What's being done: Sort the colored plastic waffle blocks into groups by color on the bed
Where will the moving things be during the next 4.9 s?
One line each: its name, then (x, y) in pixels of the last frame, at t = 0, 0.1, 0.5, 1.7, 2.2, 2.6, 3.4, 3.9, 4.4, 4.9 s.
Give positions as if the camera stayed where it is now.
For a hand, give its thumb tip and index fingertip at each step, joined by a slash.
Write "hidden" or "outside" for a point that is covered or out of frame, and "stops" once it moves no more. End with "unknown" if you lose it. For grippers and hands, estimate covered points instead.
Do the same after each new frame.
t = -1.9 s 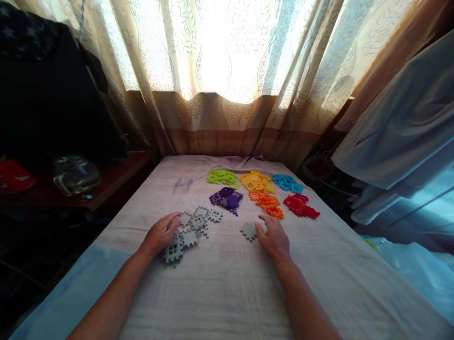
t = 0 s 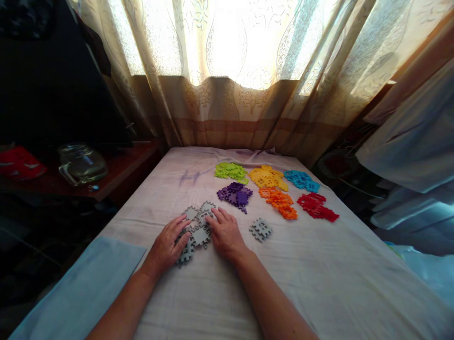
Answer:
right hand: (215, 227)/(206, 216) (211, 230)/(206, 224) (223, 217)/(222, 218) (204, 252)/(202, 243) (264, 212)/(259, 213) (273, 214)/(270, 217) (210, 248)/(208, 245) (212, 254)/(211, 248) (245, 234)/(238, 234) (247, 228)/(241, 229)

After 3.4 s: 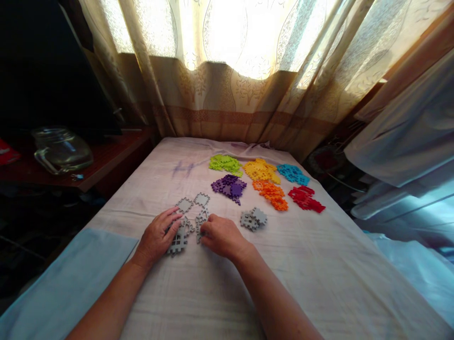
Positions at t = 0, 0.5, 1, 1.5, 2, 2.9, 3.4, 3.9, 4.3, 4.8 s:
gray waffle blocks pile: (186, 225) (186, 225) (186, 225) (186, 225) (186, 225) (186, 225) (183, 231) (196, 233) (188, 242) (188, 242)
left hand: (179, 223)/(182, 216) (179, 223)/(182, 216) (179, 223)/(182, 217) (179, 223)/(182, 217) (179, 223)/(182, 217) (179, 224)/(182, 217) (183, 212)/(182, 202) (211, 211)/(212, 205) (172, 213)/(184, 210) (153, 225)/(169, 222)
right hand: (204, 238)/(202, 235) (205, 244)/(205, 238) (238, 224)/(232, 224) (240, 219)/(234, 219) (217, 223)/(213, 219) (250, 218)/(248, 218) (240, 214)/(239, 215) (227, 241)/(224, 238) (196, 264)/(199, 237) (227, 241)/(231, 226)

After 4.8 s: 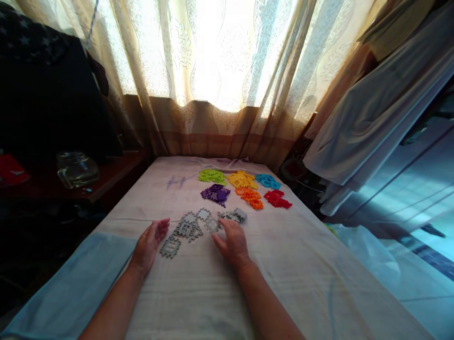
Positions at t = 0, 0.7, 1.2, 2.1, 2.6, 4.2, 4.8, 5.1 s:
left hand: (156, 220)/(167, 222) (161, 222)/(167, 222) (165, 223)/(170, 223) (166, 223)/(171, 223) (167, 223)/(172, 223) (165, 222)/(169, 223) stops
right hand: (215, 233)/(217, 222) (236, 228)/(238, 223) (194, 243)/(199, 228) (227, 232)/(226, 220) (216, 230)/(214, 221) (226, 215)/(224, 216) (185, 239)/(188, 232) (196, 228)/(198, 222)

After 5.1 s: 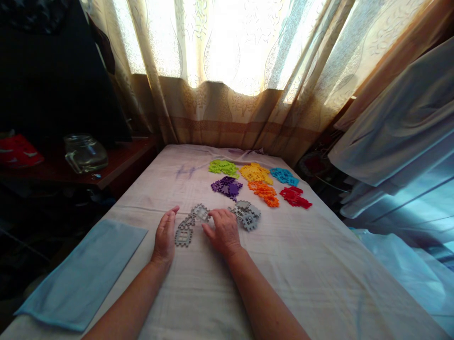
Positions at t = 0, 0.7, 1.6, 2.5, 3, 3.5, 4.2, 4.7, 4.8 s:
left hand: (172, 212)/(178, 209) (167, 206)/(177, 203) (156, 204)/(166, 201) stops
right hand: (205, 223)/(208, 216) (240, 210)/(241, 208) (211, 224)/(213, 218) (255, 209)/(255, 209) (195, 225)/(195, 208) (196, 223)/(198, 223) (265, 203)/(263, 203) (253, 202)/(252, 206) (236, 204)/(234, 207)

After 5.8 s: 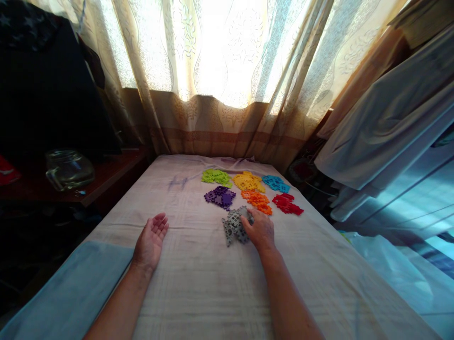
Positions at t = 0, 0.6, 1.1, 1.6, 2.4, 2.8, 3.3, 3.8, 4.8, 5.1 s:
purple waffle blocks pile: (220, 197) (220, 197) (220, 197) (220, 197) (198, 195) (197, 193) (197, 193) (196, 194) (192, 197) (192, 197)
green waffle blocks pile: (216, 178) (216, 178) (216, 178) (216, 178) (216, 178) (216, 178) (217, 176) (199, 170) stops
yellow waffle blocks pile: (248, 182) (248, 182) (248, 182) (248, 182) (248, 182) (248, 182) (248, 182) (222, 183) (202, 180) (202, 180)
blue waffle blocks pile: (275, 183) (275, 183) (275, 183) (275, 183) (275, 183) (273, 183) (265, 179) (238, 187) stops
orange waffle blocks pile: (257, 200) (257, 200) (257, 200) (257, 200) (222, 205) (226, 194) stops
red waffle blocks pile: (287, 204) (287, 204) (287, 204) (283, 203) (216, 191) (212, 192) stops
gray waffle blocks pile: (236, 227) (236, 227) (236, 227) (236, 227) (220, 233) (219, 219) (208, 221) stops
left hand: (151, 220)/(160, 216) (151, 221)/(159, 216) (150, 222)/(157, 216) (146, 222)/(154, 213) (215, 265)/(215, 228) (217, 213)/(220, 200) (213, 178)/(209, 174) (197, 179)/(195, 180) (190, 179)/(188, 179) (189, 179)/(187, 179)
right hand: (243, 216)/(246, 211) (263, 216)/(260, 214) (259, 218)/(256, 214) (287, 197)/(289, 196) (219, 189)/(221, 181) (283, 181)/(287, 180) (260, 179)/(262, 176) (230, 175)/(229, 172) (234, 168)/(237, 165) (224, 171)/(226, 169)

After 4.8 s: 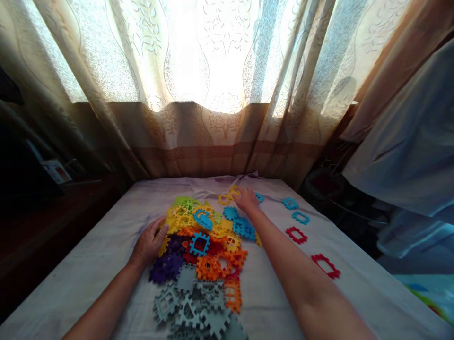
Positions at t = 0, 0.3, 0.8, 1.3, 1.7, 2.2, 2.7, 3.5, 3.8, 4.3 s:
purple waffle blocks pile: (167, 262) (167, 262) (167, 262) (167, 262) (167, 262) (167, 262) (167, 262) (167, 262) (167, 262) (162, 314)
blue waffle blocks pile: (240, 225) (240, 225) (240, 225) (238, 230) (226, 233) (232, 233) (232, 233) (229, 240) stops
orange waffle blocks pile: (221, 264) (221, 264) (221, 264) (221, 264) (221, 264) (221, 264) (221, 264) (221, 264) (221, 264) (203, 280)
gray waffle blocks pile: (195, 305) (195, 305) (195, 305) (195, 305) (195, 305) (195, 305) (195, 305) (195, 305) (195, 305) (204, 328)
left hand: (166, 225)/(167, 220) (164, 225)/(166, 220) (165, 225)/(166, 220) (165, 225)/(166, 219) (164, 224)/(165, 219) (166, 224)/(167, 221) (166, 225)/(166, 221) (166, 225)/(166, 221) (167, 226)/(169, 221) (169, 277)/(167, 251)
right hand: (232, 194)/(237, 188) (220, 199)/(222, 194) (286, 198)/(291, 195) (223, 207)/(223, 203) (231, 222)/(228, 210) (259, 234)/(252, 230) (271, 203)/(275, 202) (221, 220)/(220, 217) (280, 240)/(281, 230) (214, 256)/(220, 238)

